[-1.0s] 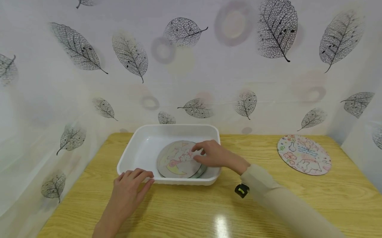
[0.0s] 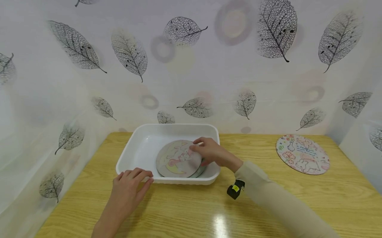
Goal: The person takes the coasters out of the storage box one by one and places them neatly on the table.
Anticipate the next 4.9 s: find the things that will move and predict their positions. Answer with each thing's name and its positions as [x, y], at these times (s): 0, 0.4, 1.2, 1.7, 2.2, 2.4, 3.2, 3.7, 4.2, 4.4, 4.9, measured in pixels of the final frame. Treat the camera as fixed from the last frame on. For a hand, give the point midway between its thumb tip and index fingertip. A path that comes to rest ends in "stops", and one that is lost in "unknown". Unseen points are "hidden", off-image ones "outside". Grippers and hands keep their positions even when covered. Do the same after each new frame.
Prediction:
pale pink coaster with moon drawing: [180, 159] [178, 159] [177, 158] [177, 155] [176, 152] [176, 149] [184, 146] [187, 144] [190, 143] [191, 143] [194, 141]
right hand: [192, 145] [195, 141] [189, 148] [190, 143] [191, 142] [194, 140] [203, 136] [207, 135] [211, 136] [211, 136] [215, 135]

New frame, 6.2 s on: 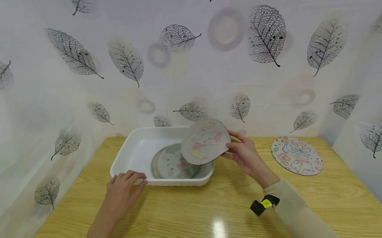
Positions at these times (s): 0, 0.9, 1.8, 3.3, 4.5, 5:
pale pink coaster with moon drawing: [206, 141] [215, 139] [226, 137] [241, 137] [245, 143] [245, 144]
right hand: [227, 138] [236, 136] [248, 135] [262, 137] [263, 139] [263, 141]

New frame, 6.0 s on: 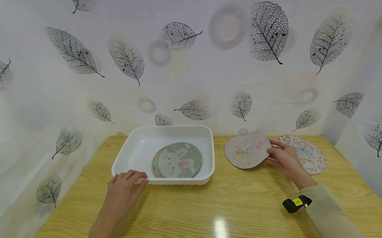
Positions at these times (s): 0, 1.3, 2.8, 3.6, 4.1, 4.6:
right hand: [268, 144] [273, 152] [275, 155] [275, 156] [273, 156] [268, 157]

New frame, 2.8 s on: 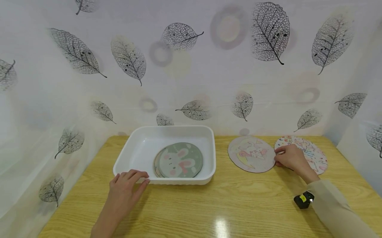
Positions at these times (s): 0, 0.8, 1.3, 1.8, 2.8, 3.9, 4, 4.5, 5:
right hand: [276, 156] [277, 156] [274, 157] [269, 157] [256, 161] [243, 162] [242, 162] [237, 160] [230, 158]

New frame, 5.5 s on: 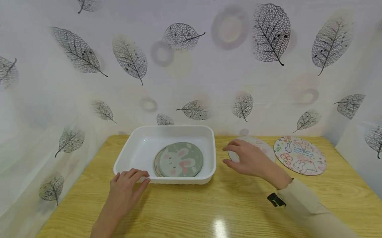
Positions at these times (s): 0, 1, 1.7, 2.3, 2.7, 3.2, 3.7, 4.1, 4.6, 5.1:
green bunny coaster: [181, 160] [181, 160] [181, 160] [181, 160] [181, 160] [181, 160] [163, 160] stops
white plastic storage box: [167, 155] [162, 155] [149, 155] stops
left hand: [149, 180] [144, 181] [130, 183] stops
right hand: [223, 156] [209, 155] [201, 156] [191, 157] [180, 158] [171, 159] [169, 156] [169, 155] [169, 155] [168, 149]

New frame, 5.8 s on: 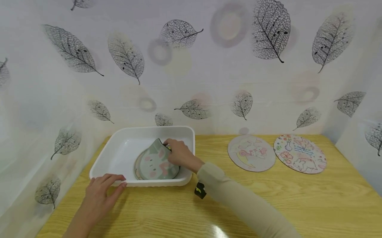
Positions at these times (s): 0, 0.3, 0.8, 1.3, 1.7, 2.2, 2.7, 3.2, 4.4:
green bunny coaster: [159, 161] [158, 161] [156, 157] [157, 156] [157, 155] [158, 153] [157, 150] [161, 148] [178, 142]
white plastic storage box: [144, 156] [144, 156] [144, 156] [145, 156] [144, 156] [145, 156] [137, 157] [135, 157] [134, 156]
left hand: [125, 184] [125, 184] [125, 184] [125, 184] [125, 184] [124, 184] [118, 185] [117, 183] [122, 183]
right hand: [168, 151] [168, 150] [167, 145] [166, 144] [167, 143] [169, 139] [170, 137] [175, 135] [194, 131]

